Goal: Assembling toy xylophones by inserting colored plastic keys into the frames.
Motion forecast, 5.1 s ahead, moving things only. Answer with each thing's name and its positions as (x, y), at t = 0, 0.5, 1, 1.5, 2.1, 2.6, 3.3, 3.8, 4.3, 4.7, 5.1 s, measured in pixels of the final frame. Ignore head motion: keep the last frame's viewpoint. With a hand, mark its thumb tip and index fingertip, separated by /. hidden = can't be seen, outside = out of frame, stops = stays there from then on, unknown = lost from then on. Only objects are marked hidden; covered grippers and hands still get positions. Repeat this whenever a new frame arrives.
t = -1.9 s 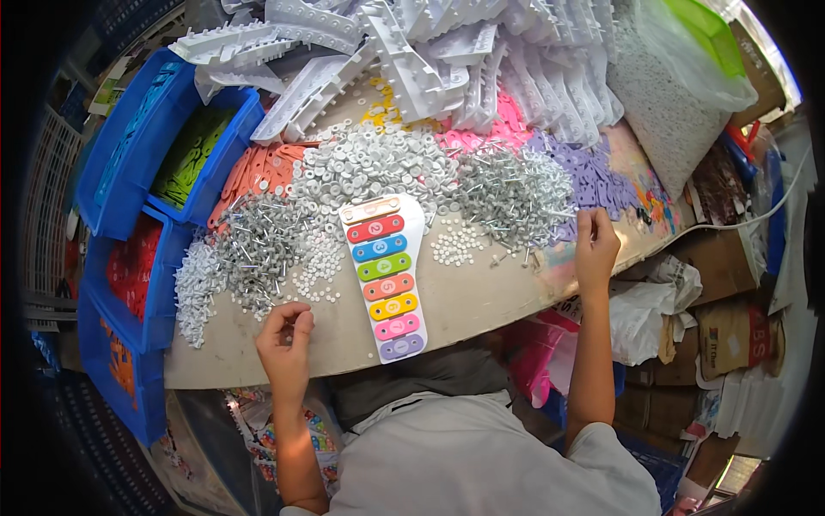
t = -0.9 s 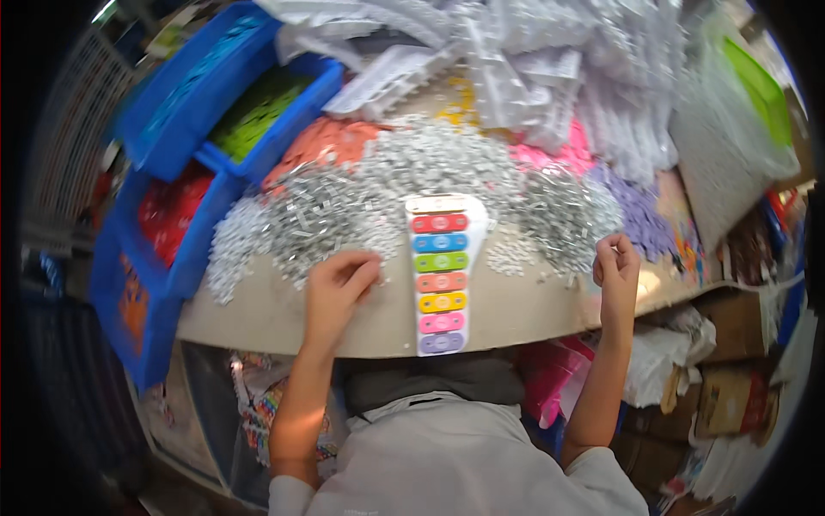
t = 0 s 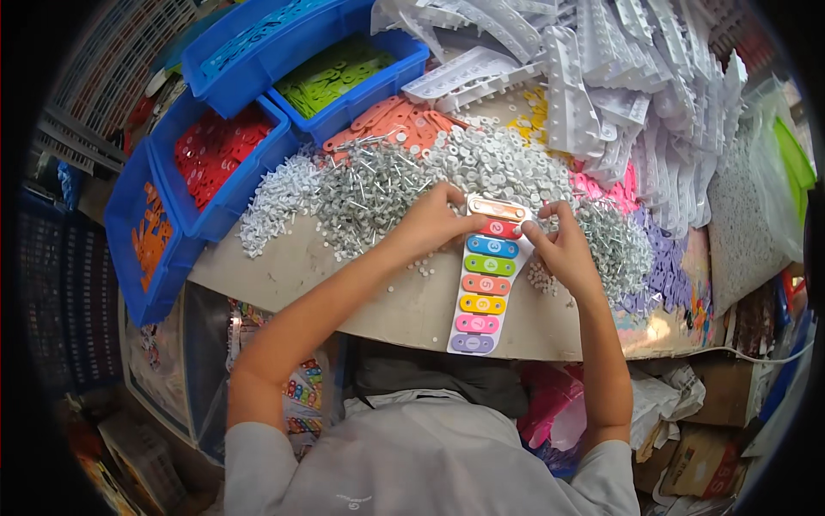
left hand: (482, 216)/(465, 214) (496, 222)/(475, 220) (390, 212)/(384, 206) (295, 211)/(292, 206) (386, 292)/(377, 275) (413, 297)/(411, 293) (468, 239)/(472, 241) (478, 239)/(480, 242) (487, 246)/(467, 231) (495, 246)/(483, 231) (491, 243)/(479, 229)
right hand: (524, 226)/(541, 220) (518, 228)/(532, 224) (599, 260)/(607, 257) (630, 321)/(633, 317) (617, 309)/(618, 305) (610, 311)/(615, 308) (523, 254)/(519, 254) (519, 256)/(536, 250) (512, 251)/(537, 226) (517, 252)/(534, 233) (515, 246)/(533, 224)

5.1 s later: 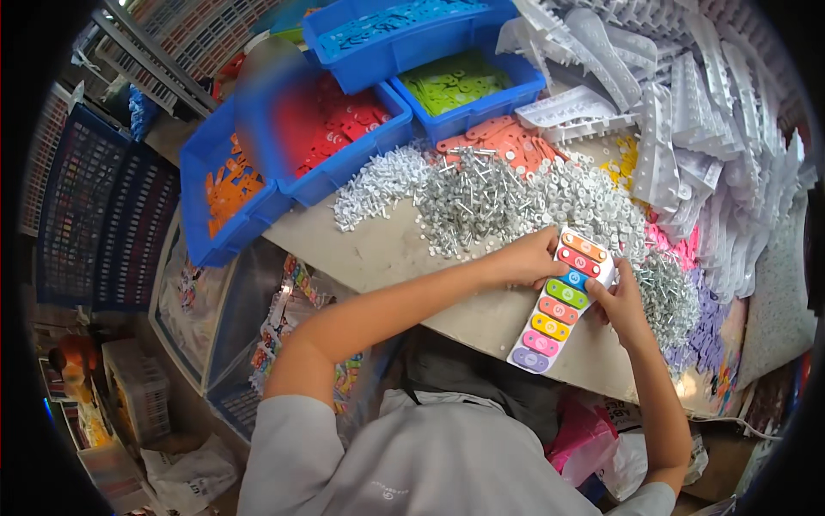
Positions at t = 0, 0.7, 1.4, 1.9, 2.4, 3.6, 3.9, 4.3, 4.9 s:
left hand: (568, 271)/(559, 256) (404, 181)/(400, 177) (463, 258)/(463, 254) (548, 278)/(549, 278) (558, 280)/(545, 263) (488, 287)/(487, 286) (408, 209)/(408, 203) (407, 198)/(406, 191) (410, 223)/(415, 219)
right hand: (587, 279)/(605, 262) (609, 333)/(612, 338) (648, 355)/(652, 352) (615, 312)/(612, 319) (590, 289)/(593, 303) (656, 354)/(658, 352) (651, 349)/(654, 350) (636, 350)/(635, 354) (590, 314)/(587, 321)

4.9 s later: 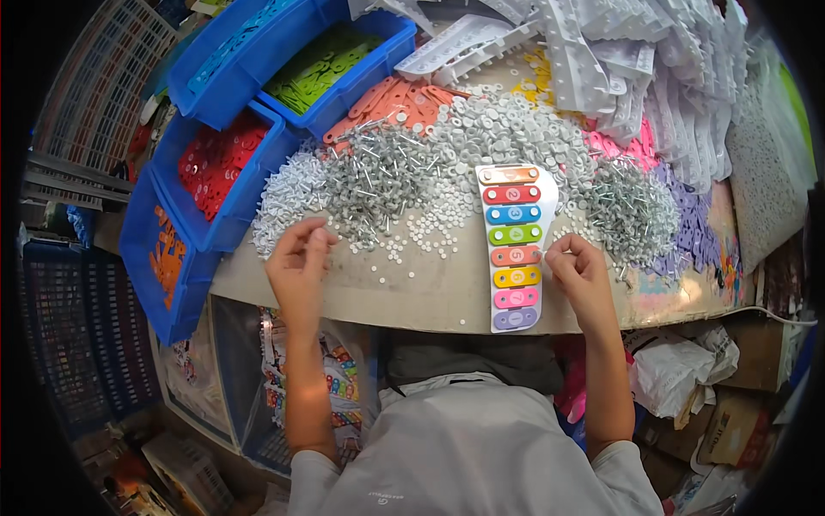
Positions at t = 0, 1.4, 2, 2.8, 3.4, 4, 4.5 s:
left hand: (318, 231)/(324, 225) (521, 255)/(504, 225) (410, 208)/(407, 201) (300, 211)/(299, 207) (288, 213)/(286, 206) (304, 221)/(304, 205) (468, 277)/(471, 269)
right hand: (548, 254)/(548, 262) (530, 249)/(531, 236) (567, 236)/(564, 229) (654, 271)/(655, 268) (643, 269)/(642, 272) (546, 278)/(545, 284) (537, 271)/(539, 264)

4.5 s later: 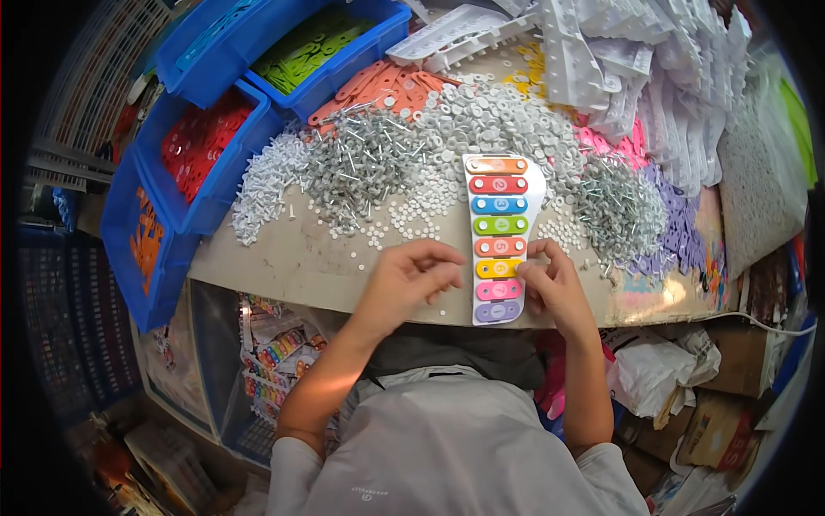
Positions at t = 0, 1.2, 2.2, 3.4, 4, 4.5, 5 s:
left hand: (451, 267)/(455, 259) (500, 263)/(484, 229) (370, 248)/(369, 247) (498, 287)/(496, 246) (364, 216)/(361, 212) (277, 204)/(272, 205) (409, 278)/(398, 262)
right hand: (522, 264)/(524, 257) (518, 256)/(514, 248) (632, 276)/(635, 272) (513, 288)/(512, 293) (554, 265)/(548, 274) (601, 273)/(598, 276) (629, 265)/(627, 270)

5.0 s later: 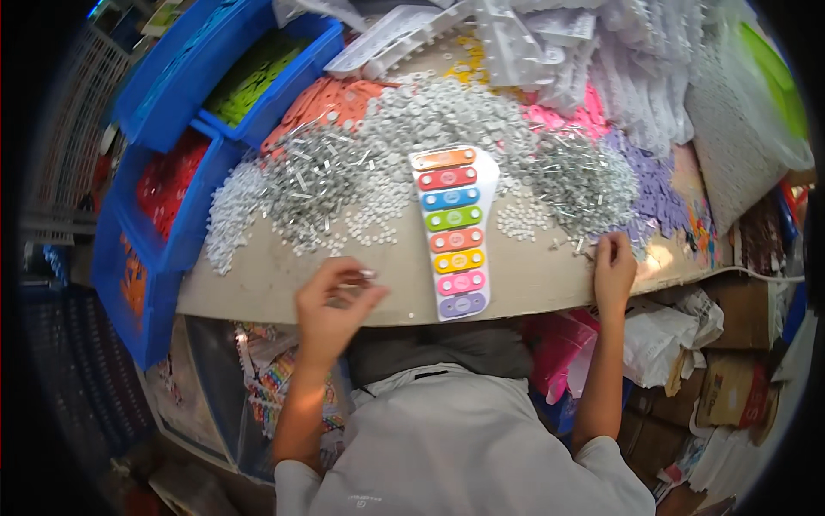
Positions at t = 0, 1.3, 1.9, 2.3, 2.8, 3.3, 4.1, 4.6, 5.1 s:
toy xylophone with rainbow keys: (455, 231) (476, 219) (420, 222) (276, 371) (282, 375) stops
toy xylophone with rainbow keys: hidden hidden hidden hidden (290, 361) (290, 361) (303, 347) (294, 370) (292, 372)
left hand: (372, 285)/(359, 271) (471, 301)/(452, 273) (428, 358)/(380, 305) (309, 377)/(289, 384) (283, 367)/(261, 377) (388, 340)/(386, 336) (324, 364)/(298, 364) (310, 384)/(310, 374) (306, 386)/(309, 372)
right hand: (604, 237)/(604, 242) (490, 292)/(498, 293) (438, 349)/(438, 332) (369, 394)/(349, 387) (401, 336)/(394, 330) (428, 294)/(427, 292) (474, 243)/(473, 245) (481, 237)/(482, 237) (475, 237)/(476, 237)

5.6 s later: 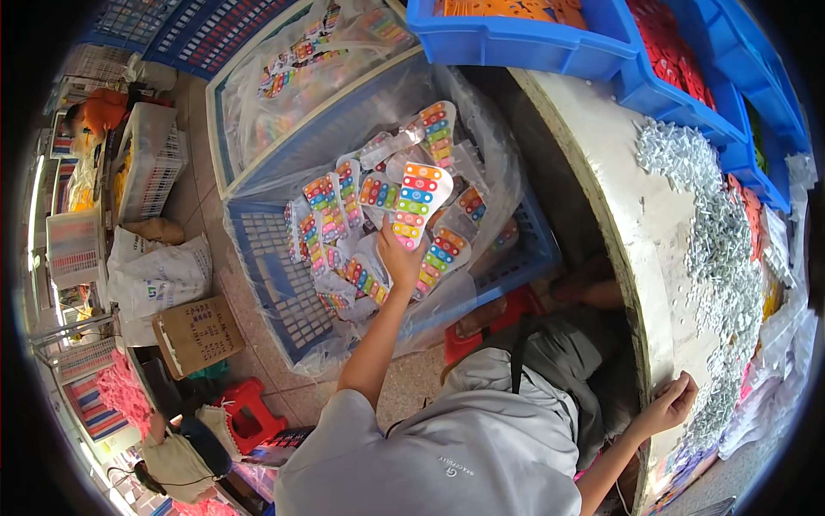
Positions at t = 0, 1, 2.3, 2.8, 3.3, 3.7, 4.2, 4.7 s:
toy xylophone with rainbow keys: (416, 204) (392, 235) hidden hidden hidden hidden hidden hidden
white plastic xylophone frame: hidden hidden (785, 243) (798, 303) (784, 360) (684, 366) stops
white plastic xylophone frame: hidden hidden (781, 233) (795, 263) (786, 291) stops
left hand: (422, 240)/(386, 216) (441, 240)/(429, 228) (646, 310)/(658, 306) (656, 306)/(667, 302) (673, 337)/(687, 325) (674, 361)/(693, 321) (674, 355)/(700, 331) (678, 351)/(688, 342)
right hand: (687, 377)/(680, 374) (676, 379)/(671, 377) (799, 259)/(792, 257) (799, 316)/(797, 310) (751, 387)/(754, 389) (675, 401)/(679, 398) (700, 375)/(701, 380) (703, 378)/(709, 374)

